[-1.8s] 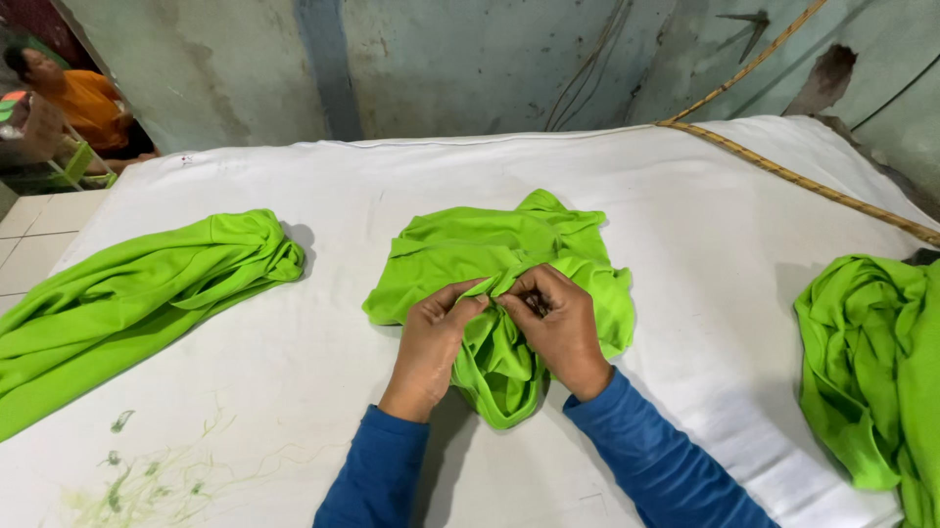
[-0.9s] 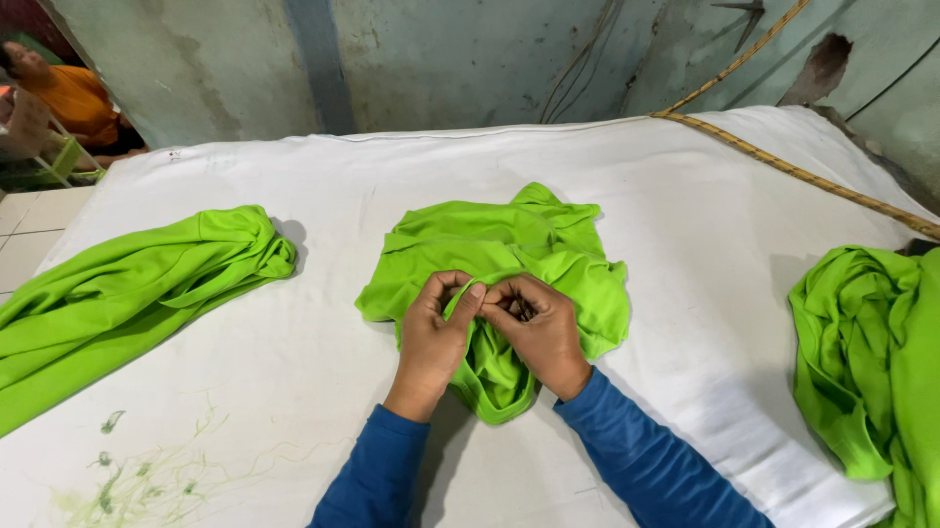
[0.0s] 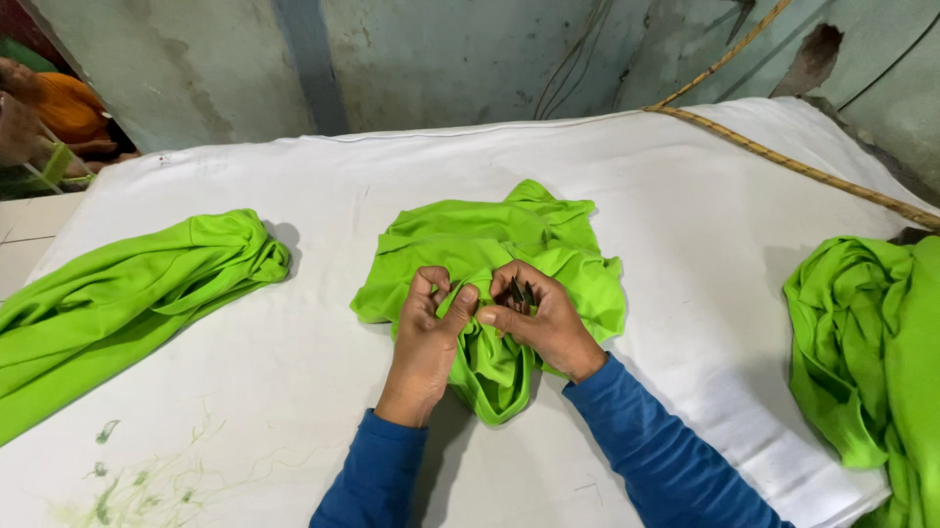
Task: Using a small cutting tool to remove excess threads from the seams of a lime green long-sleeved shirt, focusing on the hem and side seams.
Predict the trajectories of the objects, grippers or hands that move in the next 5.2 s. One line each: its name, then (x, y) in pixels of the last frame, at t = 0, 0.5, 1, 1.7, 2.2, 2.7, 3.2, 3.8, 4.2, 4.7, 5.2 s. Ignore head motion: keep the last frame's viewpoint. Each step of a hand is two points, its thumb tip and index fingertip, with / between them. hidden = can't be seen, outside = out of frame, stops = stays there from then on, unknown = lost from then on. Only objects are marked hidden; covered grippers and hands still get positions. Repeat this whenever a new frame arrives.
lime green long-sleeved shirt: (489, 271) (484, 271) (499, 270) (524, 276) (454, 200) (467, 241) (459, 248) (459, 255) (457, 245) (458, 265) (447, 287)
small thread snips: (519, 298) (537, 297) (547, 292) (631, 254) (686, 229) (664, 239) (644, 248) (529, 292) (652, 239) (591, 429) (528, 316)
left hand: (466, 285)/(443, 292) (494, 316)/(484, 290) (487, 309)/(482, 296) (494, 320)/(471, 337) (279, 101)/(251, 50) (444, 298)/(452, 270) (351, 224)/(341, 209) (473, 352)/(487, 333) (322, 281)/(313, 261) (475, 342)/(487, 338) (471, 468)/(420, 428)
right hand: (477, 312)/(490, 293) (507, 308)/(512, 302) (502, 300)/(502, 295) (512, 319)/(507, 309) (646, 224)/(661, 203) (525, 326)/(522, 279) (619, 251)/(625, 235) (515, 300)/(516, 271) (633, 223)/(626, 216) (547, 465)/(543, 450) (512, 327)/(498, 280)

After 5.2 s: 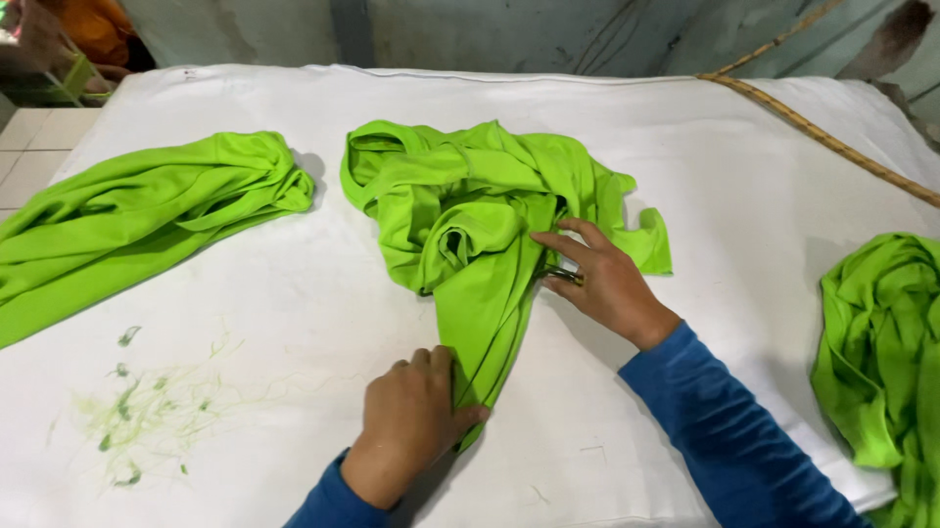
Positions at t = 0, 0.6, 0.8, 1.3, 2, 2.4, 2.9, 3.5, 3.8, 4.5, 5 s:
lime green long-sleeved shirt: (485, 235) (542, 246) (543, 279) (551, 281) (620, 259) (620, 230) (633, 81) (531, 259) (527, 258) (536, 248) (521, 267)
small thread snips: (564, 274) (794, 113) (710, 148) (602, 290) (884, 151) (886, 48) (772, 239) (678, 397) (654, 374) (655, 367) (607, 418)
left hand: (488, 415)/(442, 371) (365, 254)/(375, 226) (393, 262)/(401, 241) (387, 256)/(399, 239) (464, 301)/(507, 301) (494, 213)/(502, 218) outside (337, 349)/(329, 308) (424, 344)/(378, 344) (436, 321)/(406, 342) (414, 327)/(425, 310)
right hand: (545, 284)/(538, 234) (762, 80)/(758, 84) (674, 145)/(670, 141) (566, 302)/(581, 255) (840, 124)/(821, 132) (847, 41)/(846, 38) outside (650, 390)/(640, 374) (632, 369)/(624, 353) (640, 358)/(629, 350) (593, 421)/(577, 394)

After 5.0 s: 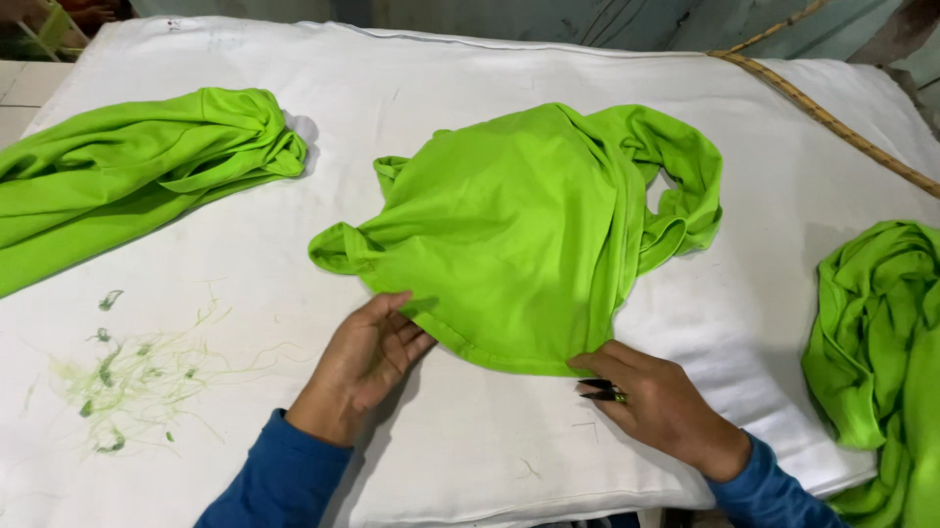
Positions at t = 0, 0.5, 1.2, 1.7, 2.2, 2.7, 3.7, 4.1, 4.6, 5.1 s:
small thread snips: (604, 390) (540, 299) (532, 346) (533, 347) (527, 343) (532, 350) stops
left hand: (409, 295)/(421, 278) (474, 330)/(463, 314) (489, 354)/(446, 320) (487, 351)/(453, 317) (487, 348)/(456, 315) (471, 346)/(452, 327) (476, 349)/(439, 324) (485, 355)/(453, 327) (475, 351)/(445, 335) (478, 357)/(443, 331)
right hand: (590, 392)/(575, 366) (542, 317)/(527, 285) (518, 364)/(511, 335) (514, 363)/(508, 331) (512, 357)/(508, 336) (508, 363)/(506, 339) stops

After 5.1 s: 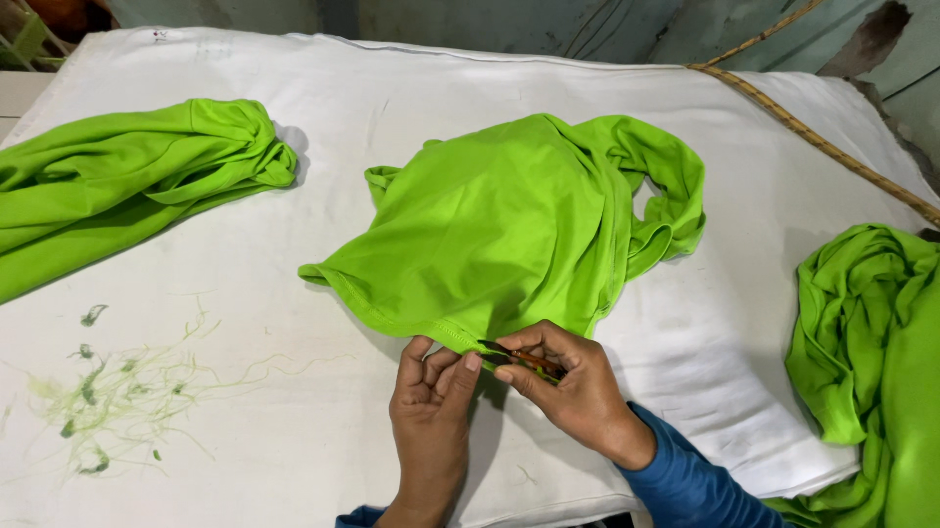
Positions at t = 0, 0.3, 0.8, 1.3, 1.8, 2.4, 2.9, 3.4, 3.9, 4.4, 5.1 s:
small thread snips: (523, 358) (521, 360) (516, 358) (524, 363) (526, 370) (520, 367) (527, 366) (533, 380) (536, 371) (528, 368) (527, 369)
right hand: (499, 371)/(502, 349) (499, 371)/(500, 352) (505, 366)/(505, 355) (501, 372)/(504, 354) (501, 379)/(505, 362) (503, 373)/(506, 359) (509, 375)/(514, 352) (514, 385)/(514, 366) (511, 382)/(517, 360) stops

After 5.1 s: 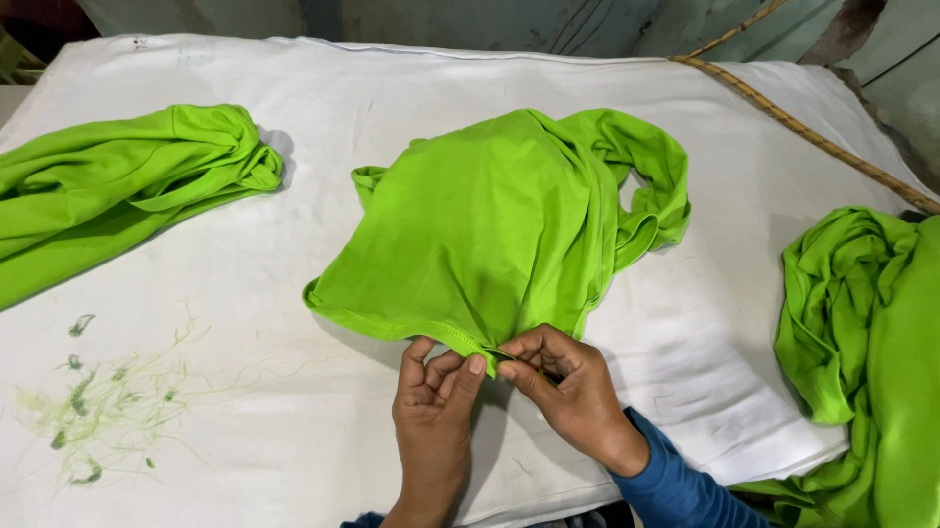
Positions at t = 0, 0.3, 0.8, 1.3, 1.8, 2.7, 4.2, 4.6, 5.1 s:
lime green long-sleeved shirt: (495, 230) (493, 232) (495, 231) (496, 232) (497, 235) (496, 234) (482, 247) (467, 243) (469, 243)
small thread snips: (517, 361) (521, 370) (520, 365) (517, 361) (523, 348) (523, 370) (511, 308) (177, 384) (444, 348)
thin green fabric strip: hidden hidden hidden hidden hidden hidden (537, 305) (220, 379) (124, 459)
left hand: (478, 368)/(439, 341) (463, 362)/(426, 340) (470, 367)/(429, 339) (478, 369)/(437, 342) (478, 370)/(437, 342) (478, 369)/(446, 341) (450, 365)/(433, 352) (458, 381)/(451, 375) (471, 391)/(452, 357)
right hand: (502, 370)/(507, 358) (499, 379)/(505, 362) (496, 377)/(502, 355) (499, 371)/(502, 357) (516, 358)/(518, 352) (498, 377)/(501, 357) (505, 325)/(497, 312) (170, 415)/(129, 397) (450, 364)/(438, 332)

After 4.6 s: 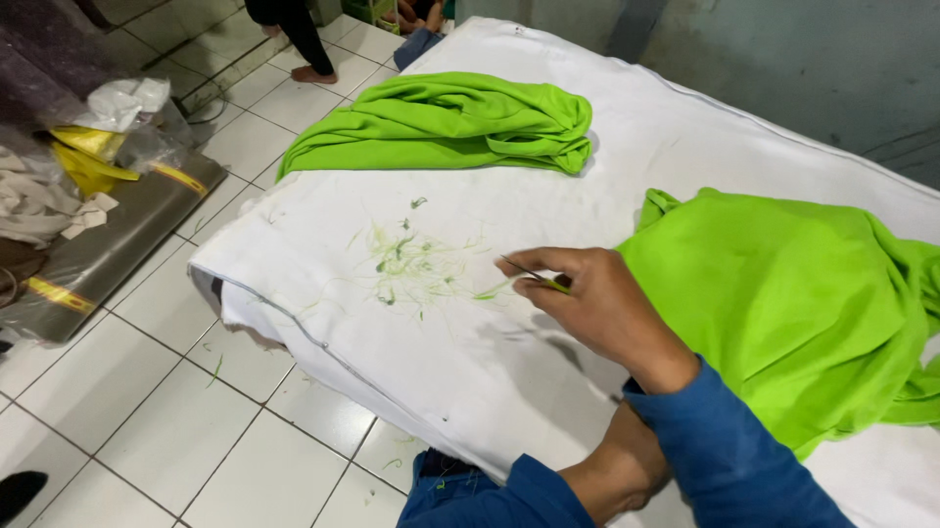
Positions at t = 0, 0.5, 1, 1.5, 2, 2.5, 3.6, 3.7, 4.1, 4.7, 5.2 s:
lime green long-sleeved shirt: (786, 301) (782, 303) (847, 331) (906, 339) (858, 322) (846, 363) (881, 357) (880, 354) (913, 354) (893, 357) (887, 356)
small thread snips: (538, 276) (691, 376) outside outside (879, 502) outside (884, 486) (878, 486) (737, 414) (768, 397) (846, 350)
thin green fabric strip: (492, 290) (414, 304) stops
left hand: (691, 411)/(692, 402) (704, 428)/(696, 388) (700, 287)/(709, 290) (771, 214)/(811, 225) (718, 240)/(744, 246) (776, 329)/(779, 327) (688, 409)/(683, 409) (686, 407)/(683, 403) (686, 407)/(686, 403) (576, 332)/(579, 325) (583, 276)/(592, 242)
right hand: (523, 293)/(505, 266) (691, 393)/(692, 360) outside/(928, 483) outside (933, 504)/(888, 463) outside (868, 492)/(866, 460) (854, 490)/(856, 457) (747, 429)/(749, 411) (763, 404)/(775, 390) (824, 340)/(841, 336)

